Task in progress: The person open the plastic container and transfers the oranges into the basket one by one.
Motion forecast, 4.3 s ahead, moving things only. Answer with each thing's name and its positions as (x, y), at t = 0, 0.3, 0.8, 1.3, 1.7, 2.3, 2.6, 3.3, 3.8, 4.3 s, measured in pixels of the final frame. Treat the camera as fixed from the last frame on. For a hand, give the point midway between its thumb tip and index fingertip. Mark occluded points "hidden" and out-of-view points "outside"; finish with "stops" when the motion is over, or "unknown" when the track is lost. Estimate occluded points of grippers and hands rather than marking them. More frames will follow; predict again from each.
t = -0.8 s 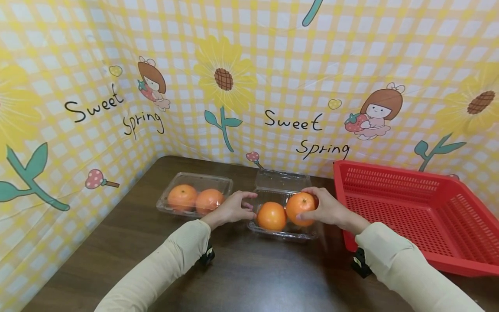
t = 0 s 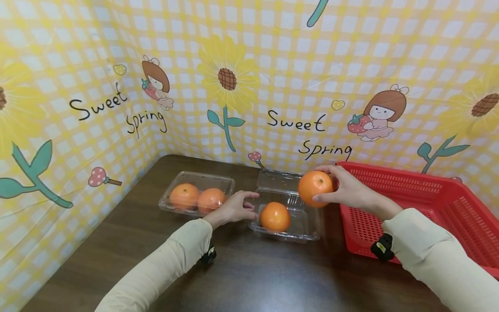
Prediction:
orange: (316, 189) (332, 179) (358, 175) (375, 177) (381, 178) (376, 186) (369, 192) (371, 197) stops
right hand: (304, 183) (318, 175) (344, 169) (362, 171) (366, 173) (362, 181) (356, 187) (354, 183) (349, 177) (344, 168)

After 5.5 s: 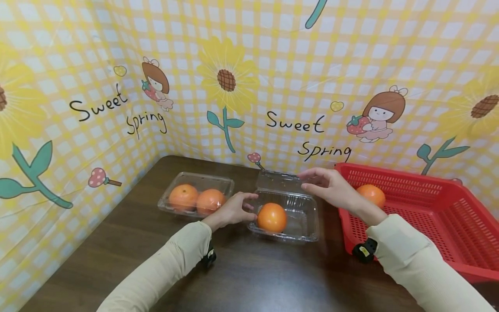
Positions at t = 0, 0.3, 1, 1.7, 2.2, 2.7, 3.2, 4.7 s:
orange: (272, 218) (272, 218) (272, 218) (272, 217) (272, 218) (271, 217) (272, 217) (278, 209)
right hand: (291, 181) (277, 189) (263, 202) (260, 208) (259, 209) (260, 208) (260, 210) (267, 202)

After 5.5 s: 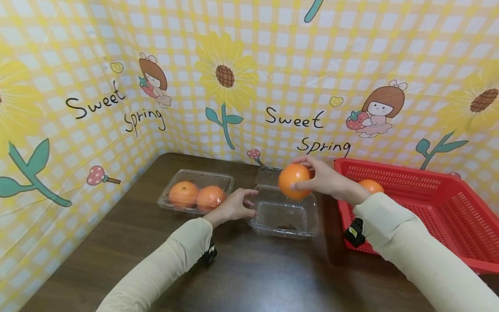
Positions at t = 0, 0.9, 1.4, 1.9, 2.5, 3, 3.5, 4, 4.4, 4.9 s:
orange: (296, 181) (358, 167) (370, 171) (369, 181) (363, 192) (362, 197) (452, 244) stops
right hand: (284, 175) (345, 158) (356, 162) (355, 172) (350, 183) (348, 187) (351, 172) (338, 165) (329, 167) (319, 173)

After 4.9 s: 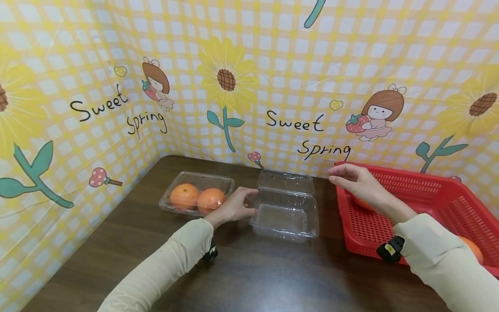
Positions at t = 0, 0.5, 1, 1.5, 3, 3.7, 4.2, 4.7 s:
left hand: (250, 201) (250, 196) (248, 190) (229, 182) (174, 195) (168, 198) stops
right hand: (319, 175) (315, 177) (307, 180) (292, 181) (211, 204) stops

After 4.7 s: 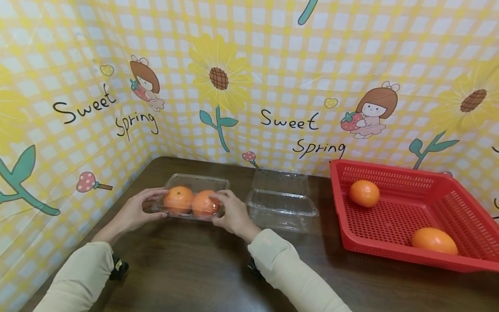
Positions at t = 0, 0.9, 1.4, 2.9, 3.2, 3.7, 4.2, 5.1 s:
left hand: (161, 202) (161, 200) (161, 200) (152, 210) stops
right hand: (204, 206) (204, 205) (203, 205) (208, 217) stops

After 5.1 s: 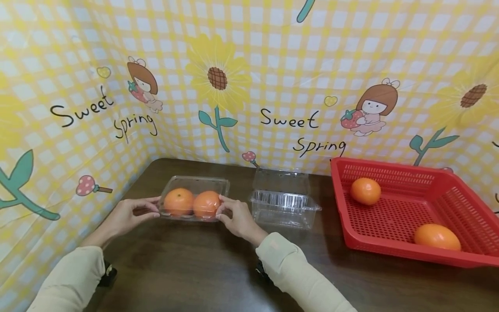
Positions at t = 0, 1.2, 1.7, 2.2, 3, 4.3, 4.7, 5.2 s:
clear plastic clamshell container: (194, 199) (195, 198) (193, 197) (191, 194) (194, 188) stops
left hand: (153, 213) (151, 206) (149, 191) (150, 172) (157, 147) (166, 145) (165, 150) (166, 155)
right hand: (210, 215) (210, 212) (209, 199) (209, 177) (215, 156) (218, 157) (217, 160) (217, 161)

